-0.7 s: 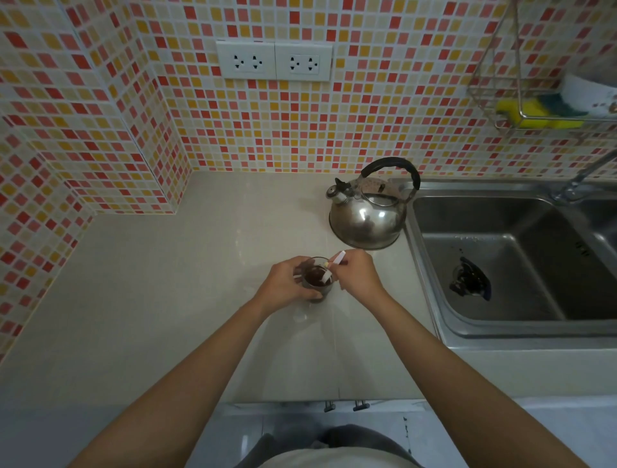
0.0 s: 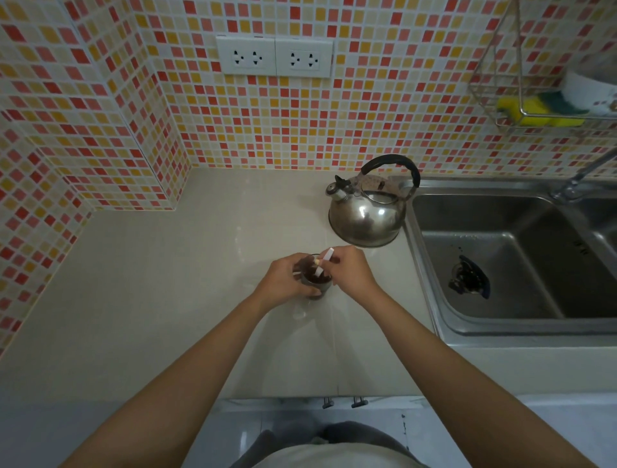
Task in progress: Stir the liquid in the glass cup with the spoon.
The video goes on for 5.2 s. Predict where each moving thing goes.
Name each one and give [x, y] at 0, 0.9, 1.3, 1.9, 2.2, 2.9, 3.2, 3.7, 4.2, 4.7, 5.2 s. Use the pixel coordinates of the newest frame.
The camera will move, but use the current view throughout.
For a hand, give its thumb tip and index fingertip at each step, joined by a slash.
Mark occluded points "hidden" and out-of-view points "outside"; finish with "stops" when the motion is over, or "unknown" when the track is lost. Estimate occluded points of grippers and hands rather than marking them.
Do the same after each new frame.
white plastic spoon: [323, 264] [333, 262] [324, 262] [326, 263] [329, 262] [325, 265] [323, 265] [329, 255] [330, 264] [325, 263] [337, 257]
right hand: [321, 258]/[318, 262] [336, 257]/[331, 263] [324, 258]/[320, 259] [327, 259]/[322, 263] [329, 257]/[325, 260] [325, 260]/[320, 264] [320, 261]/[319, 266] [329, 245]/[326, 251] [328, 258]/[324, 265] [325, 258]/[321, 262] [342, 253]/[335, 255]

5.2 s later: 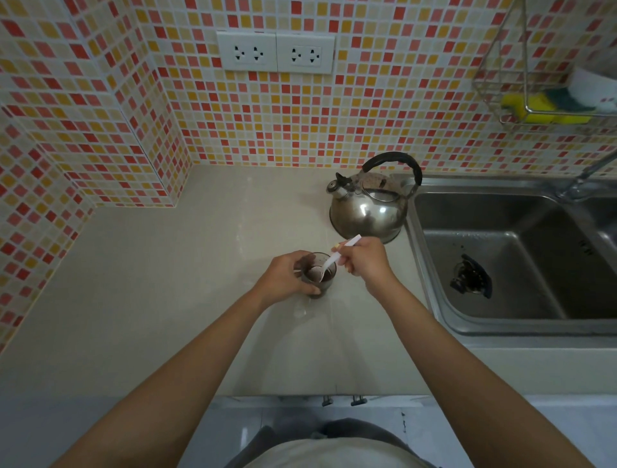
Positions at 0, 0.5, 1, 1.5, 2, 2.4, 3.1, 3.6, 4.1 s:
white plastic spoon: [336, 256] [324, 262] [324, 265] [329, 262] [321, 263] [323, 262] [322, 260] [329, 264] [333, 264]
right hand: [342, 252]/[335, 254] [324, 258]/[320, 263] [323, 259]/[321, 267] [331, 254]/[328, 262] [319, 254]/[317, 262] [325, 252]/[321, 261] [324, 253]/[319, 256] [330, 258]/[326, 264] [331, 256]/[329, 267]

